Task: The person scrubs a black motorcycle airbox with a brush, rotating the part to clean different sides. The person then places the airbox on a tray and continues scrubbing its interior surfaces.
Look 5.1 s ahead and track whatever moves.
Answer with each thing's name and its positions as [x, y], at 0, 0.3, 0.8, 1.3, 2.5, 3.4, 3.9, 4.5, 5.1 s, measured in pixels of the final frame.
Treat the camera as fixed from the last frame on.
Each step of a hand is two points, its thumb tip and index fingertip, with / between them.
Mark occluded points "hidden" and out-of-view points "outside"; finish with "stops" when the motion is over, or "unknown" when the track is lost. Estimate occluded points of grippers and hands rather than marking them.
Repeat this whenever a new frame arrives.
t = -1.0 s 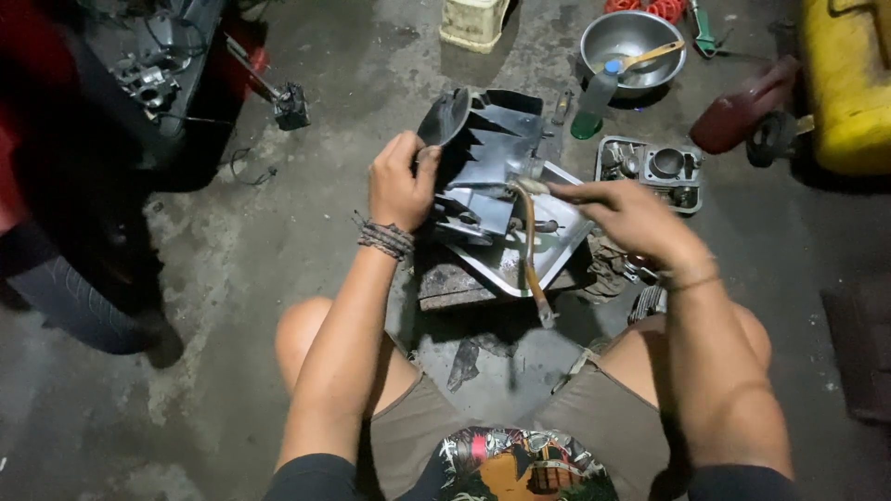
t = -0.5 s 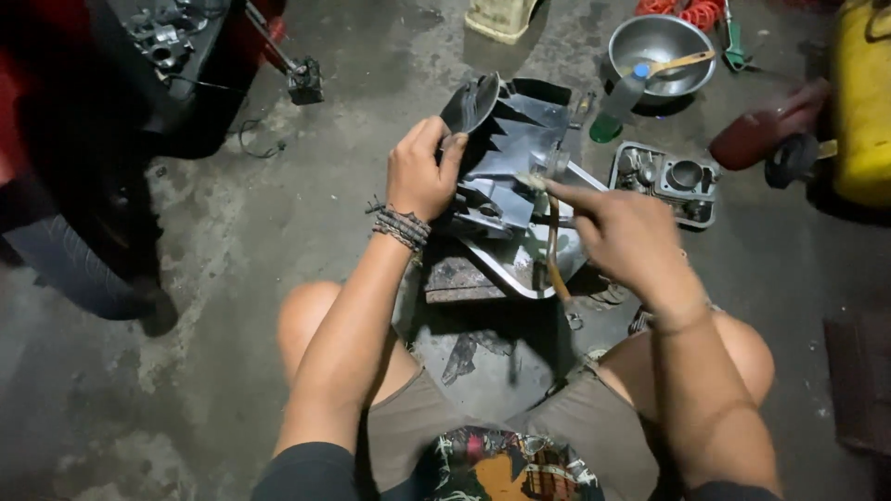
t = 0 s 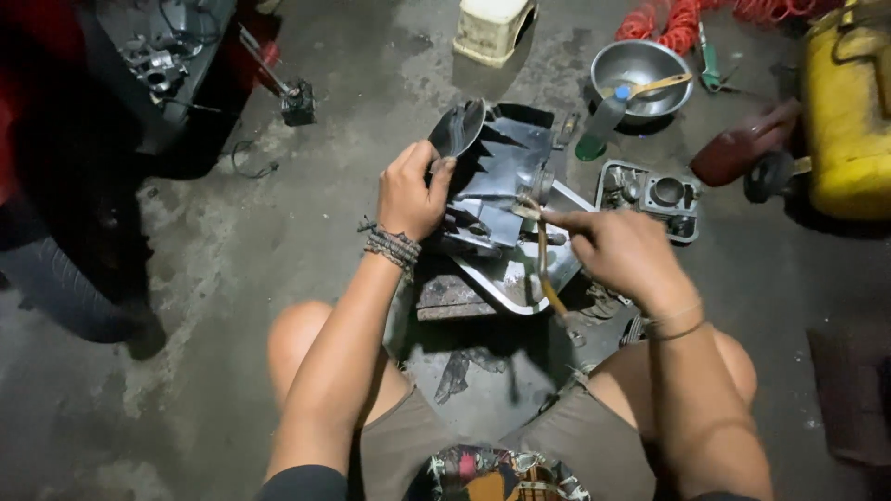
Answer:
small scrubbing brush: [539, 214] [541, 218] [520, 211] [534, 215] [521, 195] [533, 176] [539, 189] [573, 186] [566, 188]
right hand: [575, 242]/[551, 225] [575, 243]/[546, 227] [562, 251]/[532, 223] [568, 251]/[543, 227] [561, 208]/[542, 202] [543, 159]/[551, 156] [568, 193]/[567, 184] [607, 200]/[616, 192] [588, 217]/[577, 198]

